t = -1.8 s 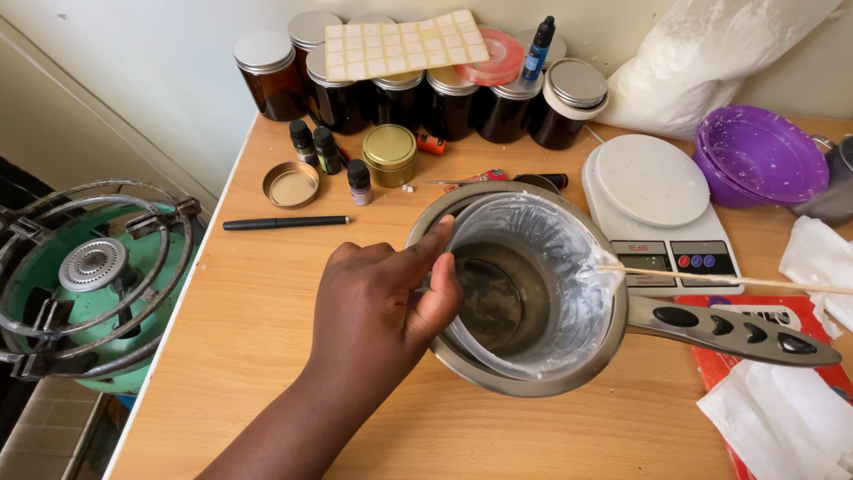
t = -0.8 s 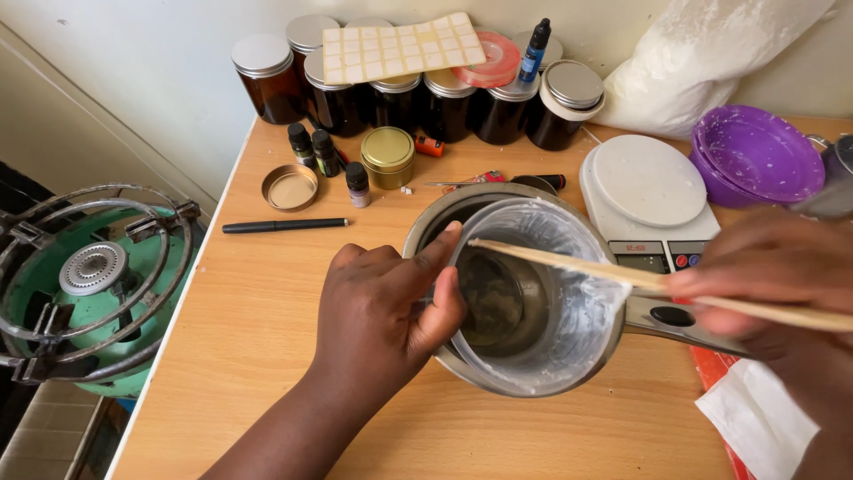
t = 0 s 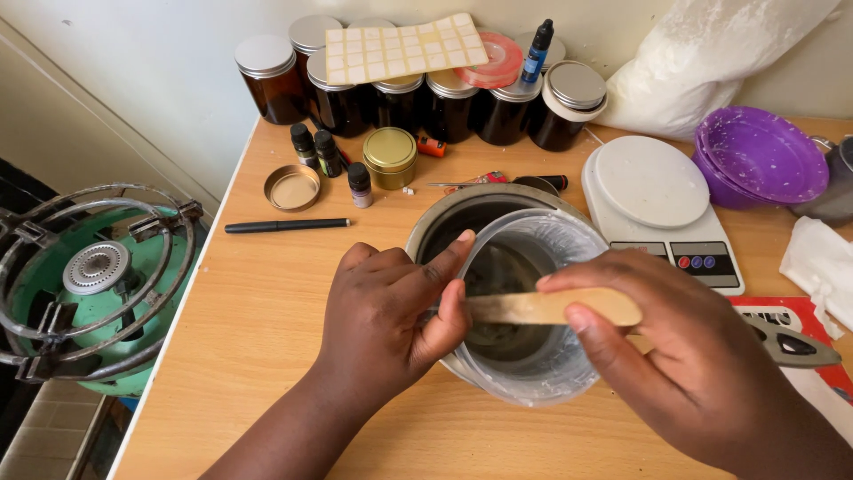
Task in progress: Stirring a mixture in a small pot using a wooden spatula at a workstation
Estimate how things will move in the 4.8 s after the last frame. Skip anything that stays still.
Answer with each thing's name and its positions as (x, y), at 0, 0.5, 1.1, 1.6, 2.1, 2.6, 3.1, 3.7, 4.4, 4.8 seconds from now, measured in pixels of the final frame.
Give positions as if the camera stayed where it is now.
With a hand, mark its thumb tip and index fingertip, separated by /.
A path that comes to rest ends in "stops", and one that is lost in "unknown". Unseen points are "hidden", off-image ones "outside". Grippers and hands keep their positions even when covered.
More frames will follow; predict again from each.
flat wooden spatula: (546, 308) (578, 294) (670, 309) (700, 327) (709, 298) (710, 346) (692, 331) (692, 318) (698, 333) (684, 322)
clear plastic measuring jug: (530, 307) (533, 307) (537, 304) (531, 287) (536, 294) stops
left hand: (457, 283)/(471, 239) (458, 283)/(471, 239) (457, 281)/(469, 238) (448, 272)/(456, 230) (454, 276)/(462, 233) stops
right hand: (580, 316)/(547, 285) (605, 291)/(581, 269) (722, 311)/(670, 293) (774, 327)/(707, 314) (816, 338)/(748, 293) (795, 337)/(723, 327) (823, 388)/(759, 325) (800, 347)/(730, 325) (769, 349)/(718, 335) (778, 343)/(719, 328)

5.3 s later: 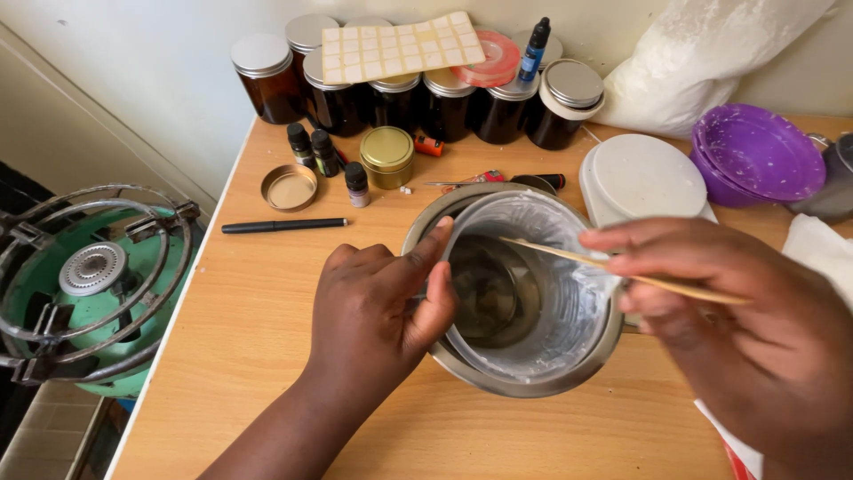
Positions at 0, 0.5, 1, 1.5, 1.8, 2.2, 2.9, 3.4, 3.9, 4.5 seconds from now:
flat wooden spatula: (620, 269) (560, 282) (564, 295) (551, 302) (554, 305) (573, 288) (575, 273) (571, 274) (583, 270) (558, 297)
right hand: (646, 290)/(615, 275) (579, 288)/(562, 264) (576, 291)/(568, 273) (575, 293)/(562, 274) (580, 291)/(568, 280) (587, 287)/(574, 268) (588, 288)/(582, 259) (588, 291)/(576, 265) (598, 284)/(589, 264) (583, 297)/(575, 277)

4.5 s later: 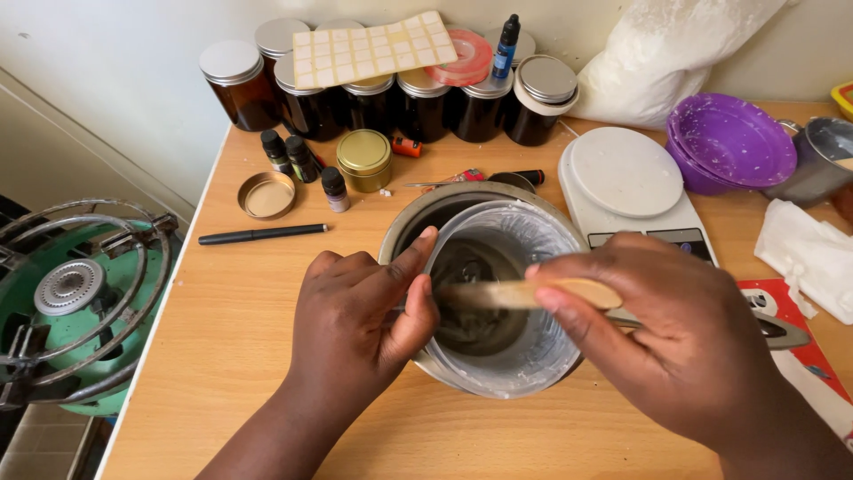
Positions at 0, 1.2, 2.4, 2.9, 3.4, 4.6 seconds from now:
flat wooden spatula: (528, 295) (675, 219) hidden (573, 259) (625, 209) (654, 199)
right hand: (551, 293)/(543, 274) (792, 196)/(740, 188) unknown

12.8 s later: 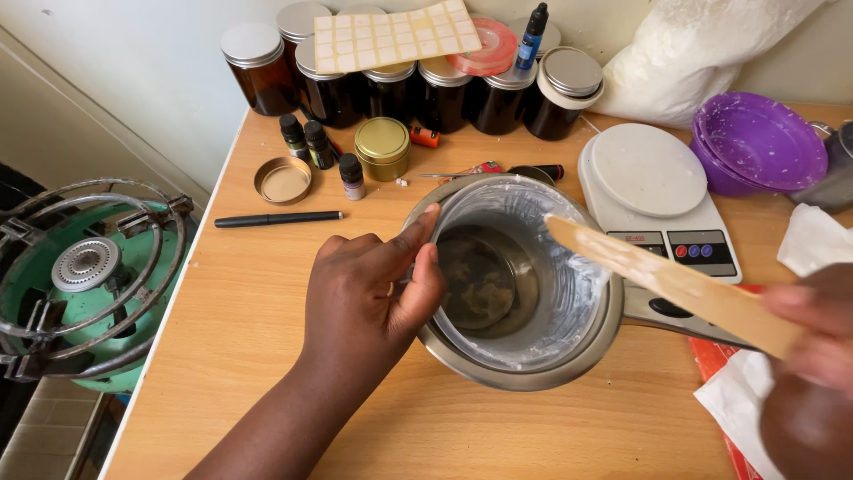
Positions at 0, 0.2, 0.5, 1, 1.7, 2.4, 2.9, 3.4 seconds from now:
flat wooden spatula: (693, 291) (696, 291) (696, 288) (686, 288) (674, 283) (659, 296) (654, 289) (619, 289)
right hand: (801, 319)/(777, 317) (791, 325)/(748, 280) (790, 321)/(752, 286) (743, 327)/(712, 278) (748, 332)/(709, 288) (723, 363)/(689, 313) (711, 347)/(684, 298) (655, 337)/(623, 291)

